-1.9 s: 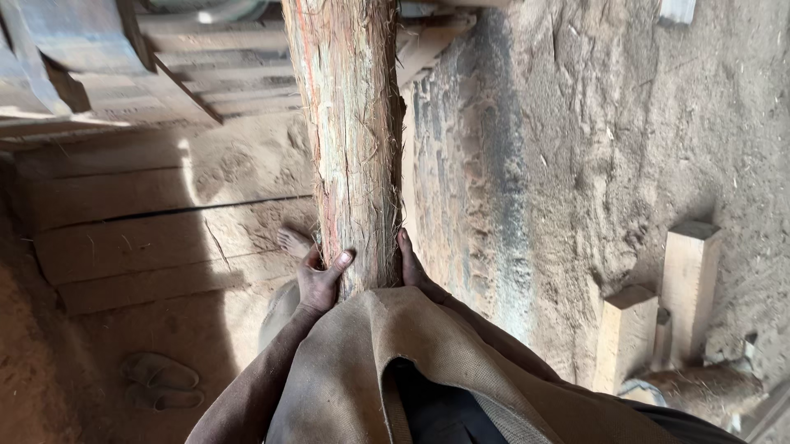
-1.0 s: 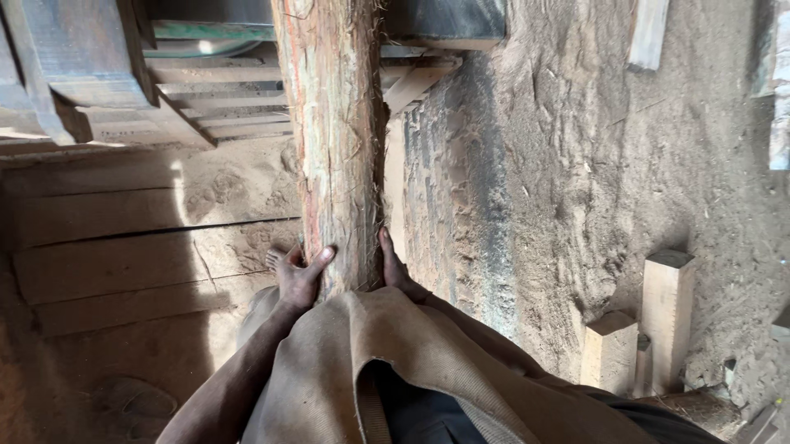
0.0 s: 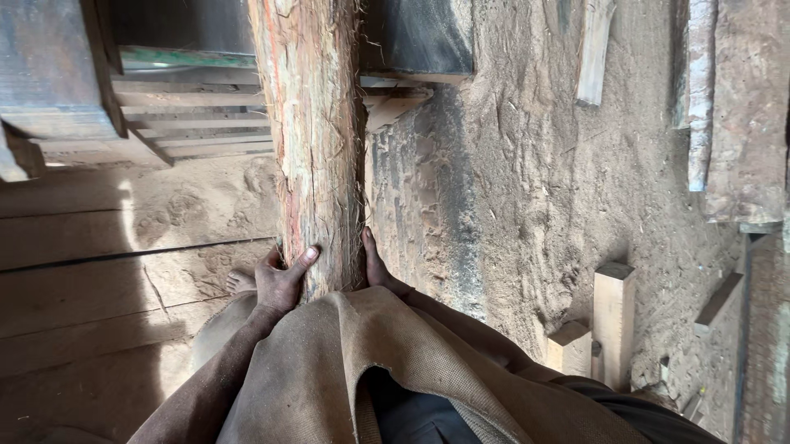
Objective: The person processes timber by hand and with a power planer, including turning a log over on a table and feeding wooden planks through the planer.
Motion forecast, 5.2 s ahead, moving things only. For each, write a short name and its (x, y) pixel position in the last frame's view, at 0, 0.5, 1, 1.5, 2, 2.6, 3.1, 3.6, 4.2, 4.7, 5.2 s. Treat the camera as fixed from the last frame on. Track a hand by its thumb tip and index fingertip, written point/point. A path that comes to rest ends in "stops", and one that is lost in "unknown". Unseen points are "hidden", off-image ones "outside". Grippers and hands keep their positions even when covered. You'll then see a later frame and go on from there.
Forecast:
bark-covered log: (315, 136) (320, 123) (322, 107) (319, 90) (315, 59) (312, 13) (268, 21) outside outside outside outside
left hand: (314, 253)/(299, 243) (316, 240)/(298, 232) (319, 227)/(295, 222) (315, 211)/(297, 206) (310, 187)/(292, 185) (301, 153)/(281, 162) (258, 144)/(225, 121) (252, 165)/(244, 161) (233, 141)/(226, 140) (203, 96)/(207, 96) (208, 53)/(207, 73)
right hand: (355, 276)/(366, 224) (360, 275)/(370, 218) (361, 257)/(371, 202) (359, 240)/(371, 186) (360, 230)/(369, 162) (354, 171)/(357, 120) (321, 130)/(336, 98) (288, 172)/(296, 85) (271, 152)/(279, 62) (248, 112)/(265, 16) (246, 71)/outside

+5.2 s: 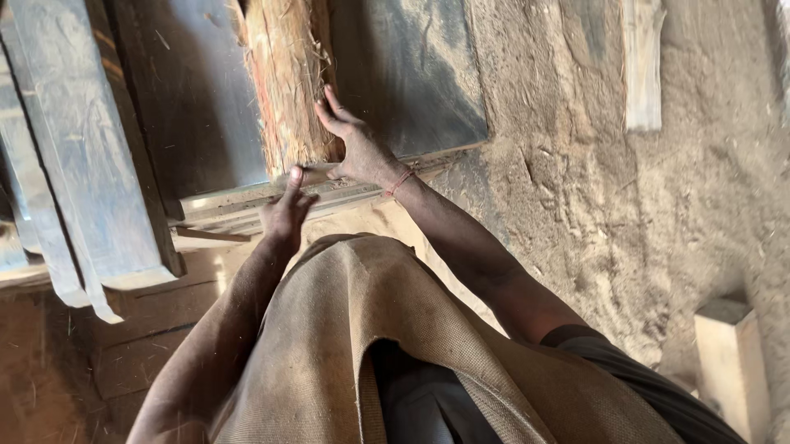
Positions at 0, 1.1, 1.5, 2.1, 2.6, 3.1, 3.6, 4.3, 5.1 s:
bark-covered log: (289, 76) (271, 55) (263, 32) (254, 4) outside outside (310, 46) (356, 132) (381, 153)
left hand: (296, 175)/(299, 186) (288, 94)/(297, 117) (278, 63)/(291, 89) (283, 34)/(302, 50) (298, 153)/(314, 155) (266, 253)/(280, 249) (256, 349)/(255, 341) (301, 363)/(305, 366) (334, 345)/(339, 345)
right hand: (324, 178)/(316, 98) (309, 109)/(303, 74) (302, 76)/(294, 43) (289, 24)/(284, 3) (282, 19)/outside outside (371, 129)/(378, 114) (393, 209)/(388, 220) (429, 132)/(408, 131)

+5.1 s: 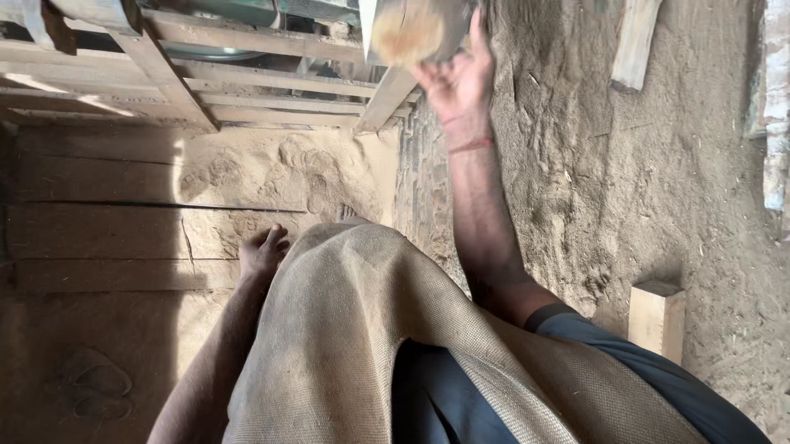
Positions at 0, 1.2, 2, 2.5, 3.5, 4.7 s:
bark-covered log: (416, 25) (394, 43) (367, 33) (355, 47) (338, 149) (345, 133)
left hand: (279, 227)/(283, 231) (287, 219)/(289, 223) (352, 56)/(345, 76) (329, 95)/(338, 95) (313, 250)/(312, 236) (320, 223)/(316, 216)
right hand: (483, 19)/(453, 15) (437, 80)/(407, 92) (395, 55)/(393, 71) (382, 94)/(368, 103) (379, 241)/(374, 237) (384, 220)/(379, 209)

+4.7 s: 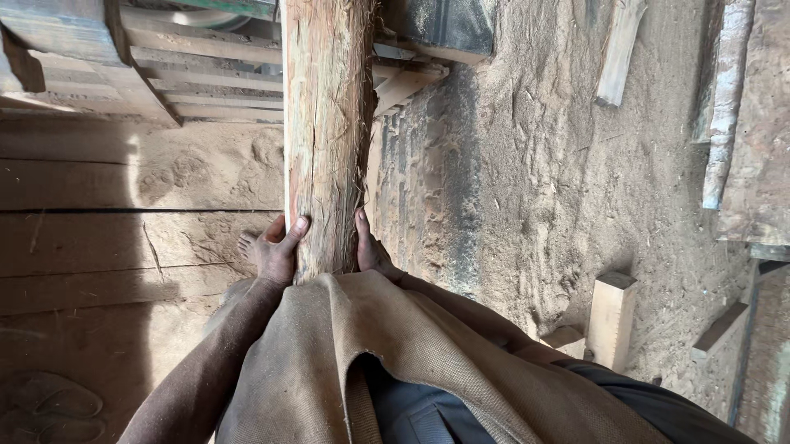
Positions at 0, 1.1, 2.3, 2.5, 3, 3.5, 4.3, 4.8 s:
bark-covered log: (327, 126) (353, 115) (337, 95) (336, 92) (337, 86) (321, 76) (315, 56) (285, 4)
left hand: (304, 222)/(295, 215) (323, 209)/(309, 202) (309, 215)/(295, 206) (306, 210)/(291, 201) (304, 205)/(291, 195) (292, 198)/(281, 190) (271, 88)/(272, 91) (291, 95)/(297, 113)
right hand: (365, 218)/(356, 207) (378, 224)/(378, 192) (374, 208)/(366, 203) (374, 203)/(367, 197) (361, 229)/(366, 186) (359, 190)/(353, 185) (354, 88)/(346, 90) (284, 126)/(322, 19)

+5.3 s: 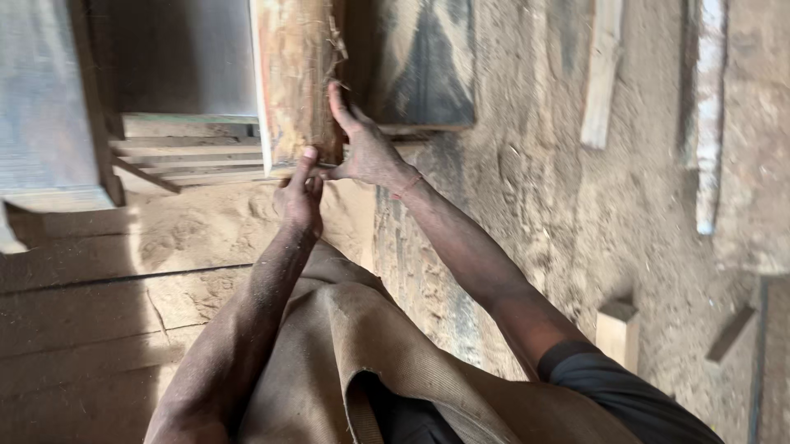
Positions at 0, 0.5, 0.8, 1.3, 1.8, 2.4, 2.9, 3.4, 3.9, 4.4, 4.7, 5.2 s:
bark-covered log: (300, 76) (306, 32) (292, 3) outside outside outside outside outside outside (330, 16) (346, 67) (368, 136)
left hand: (308, 152)/(308, 161) (312, 84)/(312, 104) (303, 48)/(303, 75) (299, 26)/(311, 56) (296, 8)/(307, 41) outside/(318, 14) outside outside outside/(325, 18) (241, 301)/(245, 298) (218, 370)/(217, 379) (210, 390)/(212, 387)
right hand: (318, 181)/(339, 78) (320, 119)/(344, 13) (306, 83)/outside (306, 50)/outside (305, 34)/outside (316, 0)/outside outside outside outside outside (397, 146)/(414, 130) (411, 198)/(401, 192)

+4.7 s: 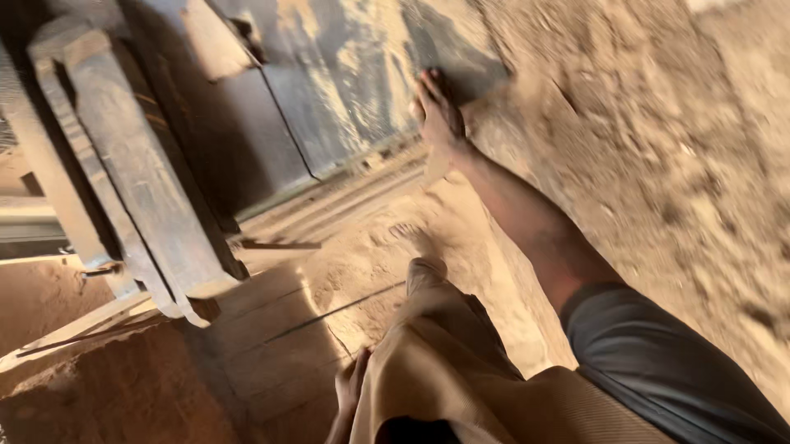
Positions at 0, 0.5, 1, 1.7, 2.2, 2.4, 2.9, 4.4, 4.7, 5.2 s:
bark-covered log: (328, 64) (383, 108) (368, 215) (293, 267) (293, 267) (293, 267) (293, 267) (263, 254) (277, 325) (298, 340)
wide grey wooden plank: (151, 166) (151, 166) (151, 166) (174, 251) (235, 290) (247, 321) (202, 265) (115, 327) stops
thin grey wooden plank: (123, 191) (123, 191) (123, 191) (106, 326) (97, 336) (96, 376) (141, 293) (115, 331) stops
left hand: (359, 353)/(367, 361) (356, 369)/(365, 367) (373, 377)/(379, 371) (131, 366)/(129, 359) (191, 386)/(198, 374) (225, 440)/(213, 419) (226, 335)/(227, 320) (303, 261)/(323, 243) (311, 365)/(325, 339) (344, 423)/(351, 399)
right hand: (418, 99)/(424, 73) (450, 140)/(454, 138) (424, 228)/(416, 215) (158, 320)/(197, 288) (291, 368)/(284, 344) (317, 397)/(321, 402) (249, 313)/(271, 317) (332, 275)/(347, 251) (361, 333)/(361, 330) (413, 377)/(412, 356)

